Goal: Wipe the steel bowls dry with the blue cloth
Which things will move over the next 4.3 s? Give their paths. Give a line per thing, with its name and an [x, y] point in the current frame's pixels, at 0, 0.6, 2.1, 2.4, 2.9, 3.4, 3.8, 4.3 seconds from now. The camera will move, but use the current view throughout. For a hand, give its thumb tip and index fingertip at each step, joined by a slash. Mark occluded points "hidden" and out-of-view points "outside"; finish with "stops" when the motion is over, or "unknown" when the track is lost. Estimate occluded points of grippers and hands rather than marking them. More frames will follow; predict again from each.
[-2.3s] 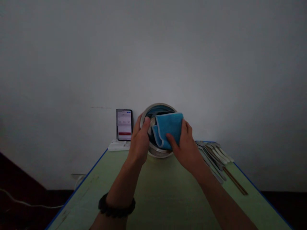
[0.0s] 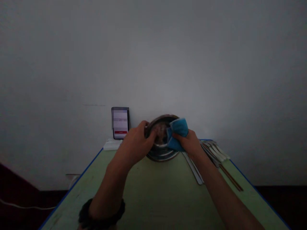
steel bowl: [164, 137] [167, 123] [167, 136] [167, 122] [165, 158] [168, 127] [164, 132] [168, 142]
blue cloth: [177, 134] [179, 129] [184, 123] [178, 132] [182, 137] [184, 127] [181, 130] [183, 128]
left hand: [158, 130]/[155, 130] [158, 124]/[155, 126] [162, 124]/[167, 115] [154, 120]/[150, 110] [168, 138]/[177, 121] [156, 123]/[162, 110] [158, 126]/[158, 107] [166, 130]/[172, 117]
right hand: [172, 134]/[171, 133] [174, 128]/[173, 127] [178, 125]/[181, 126] [172, 128]/[171, 126] [175, 139]/[172, 137] [178, 125]/[177, 123] [175, 132]/[174, 128] [178, 129]/[178, 128]

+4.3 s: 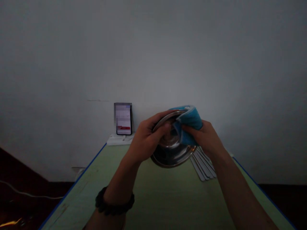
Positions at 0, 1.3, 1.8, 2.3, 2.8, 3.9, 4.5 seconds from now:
steel bowl: [173, 138] [168, 118] [169, 144] [165, 123] [168, 140] [166, 147] [168, 131]
blue cloth: [188, 124] [180, 125] [182, 129] [182, 126] [185, 130] [178, 134] [184, 129]
left hand: [172, 125]/[178, 113] [158, 120]/[152, 102] [166, 123]/[172, 113] [151, 114]/[151, 105] [163, 128]/[169, 121] [166, 123]/[170, 120] [157, 115]/[157, 112]
right hand: [183, 125]/[182, 124] [177, 124]/[174, 124] [180, 129]/[180, 129] [179, 125]/[177, 128] [182, 131]/[180, 131] [178, 126]/[181, 124] [186, 121]/[189, 120]

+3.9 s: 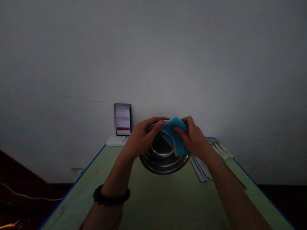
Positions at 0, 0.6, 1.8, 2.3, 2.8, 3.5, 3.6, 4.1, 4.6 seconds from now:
steel bowl: [164, 147] [167, 132] [158, 151] [162, 133] [163, 152] [168, 137] [169, 148] [160, 121] [163, 144]
blue cloth: [177, 134] [182, 130] [174, 140] [178, 133] [181, 143] [185, 132] [185, 139] [177, 130] [184, 141]
left hand: [164, 124]/[168, 121] [155, 116]/[155, 113] [163, 126]/[165, 126] [151, 114]/[154, 112] [158, 128]/[153, 136] [158, 121]/[152, 132] [162, 127]/[154, 136] [145, 111]/[142, 124] [158, 122]/[152, 131]
right hand: [176, 127]/[180, 125] [184, 121]/[187, 120] [173, 128]/[175, 127] [185, 118]/[185, 121] [179, 127]/[181, 128] [190, 117]/[190, 121] [185, 121]/[187, 125] [190, 116]/[186, 122] [184, 123]/[184, 126]

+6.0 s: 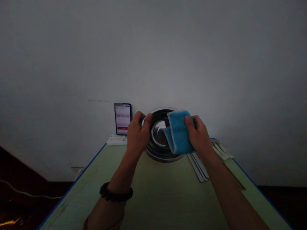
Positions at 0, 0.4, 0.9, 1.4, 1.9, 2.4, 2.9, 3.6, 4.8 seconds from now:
steel bowl: [164, 134] [168, 133] [173, 129] [171, 128] [168, 129] [167, 130] [169, 121] [162, 141] [153, 149]
blue cloth: [180, 132] [187, 132] [189, 132] [189, 127] [175, 136] [169, 136] [182, 132] [178, 152] [181, 131]
left hand: [150, 115]/[147, 125] [156, 120]/[152, 115] [171, 142]/[170, 141] [170, 131]/[169, 131] [157, 114]/[156, 130] [160, 115]/[158, 131] [151, 109]/[154, 130] [163, 122]/[155, 141] [158, 125]/[157, 139]
right hand: [187, 117]/[185, 124] [191, 115]/[190, 123] [190, 119]/[187, 124] [194, 115]/[192, 121] [180, 123]/[178, 113] [173, 131]/[170, 113] [186, 122]/[183, 113] [177, 125]/[173, 123] [193, 116]/[187, 113]

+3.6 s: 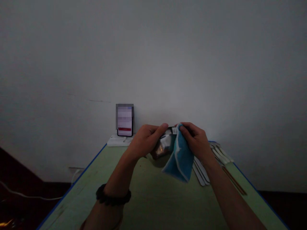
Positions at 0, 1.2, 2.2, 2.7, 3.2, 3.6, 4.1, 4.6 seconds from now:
steel bowl: [166, 143] [157, 151] [158, 155] [160, 157] [158, 150] [160, 150] [163, 153] [168, 150]
blue cloth: [181, 155] [184, 134] [181, 151] [184, 147] [184, 144] [181, 145] [187, 155] [192, 152]
left hand: [167, 125]/[159, 143] [162, 127]/[160, 141] [166, 125]/[166, 131] [164, 125]/[163, 120] [158, 121]/[156, 119] [160, 122]/[159, 121] [166, 124]/[162, 119] [165, 124]/[161, 131]
right hand: [180, 127]/[176, 125] [196, 120]/[190, 116] [173, 145]/[172, 124] [181, 132]/[178, 125] [188, 134]/[179, 124] [192, 124]/[180, 138] [176, 133]/[173, 129] [181, 127]/[181, 136]

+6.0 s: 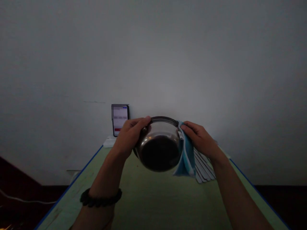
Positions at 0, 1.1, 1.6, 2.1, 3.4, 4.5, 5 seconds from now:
steel bowl: [159, 144] [164, 149] [167, 153] [168, 149] [164, 159] [167, 161] [163, 140]
blue cloth: [186, 152] [187, 151] [193, 154] [194, 149] [193, 157] [196, 158] [190, 148]
left hand: [151, 119]/[149, 132] [166, 124]/[160, 138] [168, 126]/[163, 136] [163, 127]/[160, 133] [163, 135]/[160, 143] [163, 136]/[158, 148] [151, 118]/[151, 131]
right hand: [181, 126]/[180, 134] [177, 126]/[177, 134] [177, 129]/[178, 137] [181, 127]/[180, 134] [173, 135]/[176, 140] [177, 133]/[176, 137] [185, 122]/[183, 131]

